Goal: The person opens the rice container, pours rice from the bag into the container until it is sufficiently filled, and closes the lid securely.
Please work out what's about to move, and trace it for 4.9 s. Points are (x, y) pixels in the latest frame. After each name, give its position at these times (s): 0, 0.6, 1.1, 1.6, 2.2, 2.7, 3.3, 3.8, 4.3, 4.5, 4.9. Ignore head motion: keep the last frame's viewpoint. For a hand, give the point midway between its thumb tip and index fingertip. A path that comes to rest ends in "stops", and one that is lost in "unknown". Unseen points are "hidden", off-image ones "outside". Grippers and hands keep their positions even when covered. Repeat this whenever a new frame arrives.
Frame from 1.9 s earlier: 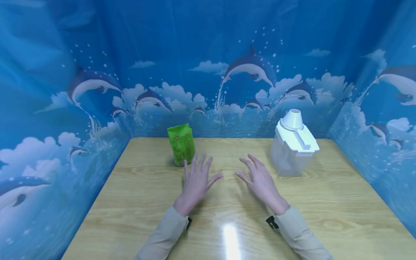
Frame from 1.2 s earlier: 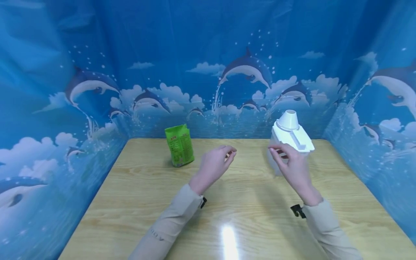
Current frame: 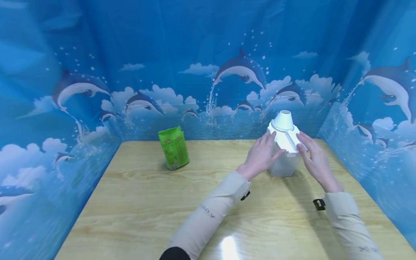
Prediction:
white plastic rice container with lid: (284, 147) (284, 146) (285, 147) (283, 149) (281, 150) (278, 151) (275, 152) (273, 153) (270, 154) (269, 154) (266, 155)
left hand: (280, 140) (283, 144) (282, 145) (280, 147) (279, 148) unknown
right hand: (297, 139) (296, 141) (295, 144) (293, 146) (291, 149) (288, 151) (284, 152) (282, 153) (280, 154) (278, 155) (276, 155)

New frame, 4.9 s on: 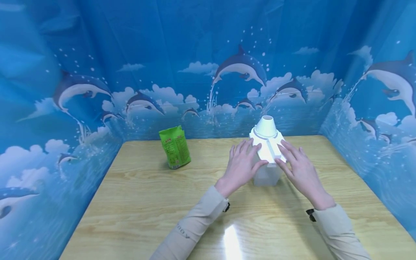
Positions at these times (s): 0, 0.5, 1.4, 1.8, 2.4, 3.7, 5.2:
white plastic rice container with lid: (267, 153) (263, 153) (257, 155) (254, 155) (249, 157) (240, 159) (232, 163)
left hand: (264, 152) (260, 153) (253, 155) unknown
right hand: (277, 153) (272, 154) (265, 155) (262, 155) (257, 156) (247, 161) (239, 167)

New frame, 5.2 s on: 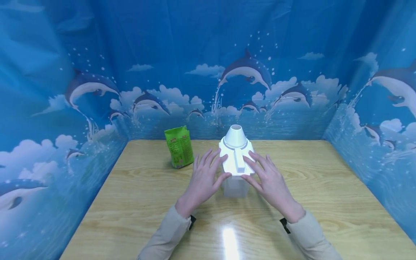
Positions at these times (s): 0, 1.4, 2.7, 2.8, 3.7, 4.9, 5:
left hand: (228, 165) (215, 152) (222, 153) (222, 153) (222, 154) (218, 143) (220, 143)

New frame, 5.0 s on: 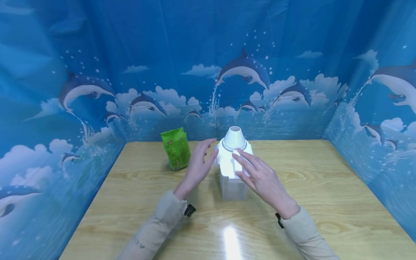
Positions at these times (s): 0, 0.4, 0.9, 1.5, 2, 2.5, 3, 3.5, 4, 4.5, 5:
left hand: (217, 145) (230, 162) (233, 168) stops
right hand: (235, 165) (237, 164) (238, 163) (252, 147) (251, 152) (249, 155) (249, 155) (248, 155) (250, 144) (248, 142) (251, 146)

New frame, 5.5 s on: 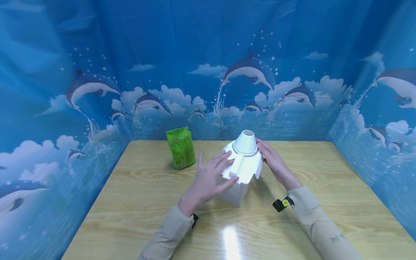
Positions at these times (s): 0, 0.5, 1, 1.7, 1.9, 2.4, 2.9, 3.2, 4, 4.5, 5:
left hand: (236, 170) (229, 164) (219, 155) (216, 155) (216, 156) (210, 153) (211, 160) (213, 158) (213, 158) (210, 149) (234, 163)
right hand: (256, 141) (262, 147) (268, 156) (263, 154) (261, 156) (261, 158) stops

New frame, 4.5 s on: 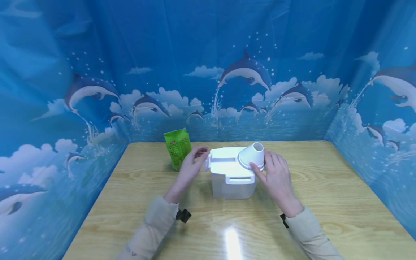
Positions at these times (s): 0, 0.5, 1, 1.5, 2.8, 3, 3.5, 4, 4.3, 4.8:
left hand: (207, 150) (231, 163) stops
right hand: (257, 159) (257, 160) (263, 153) (263, 158) (262, 159) (261, 156) (255, 153) stops

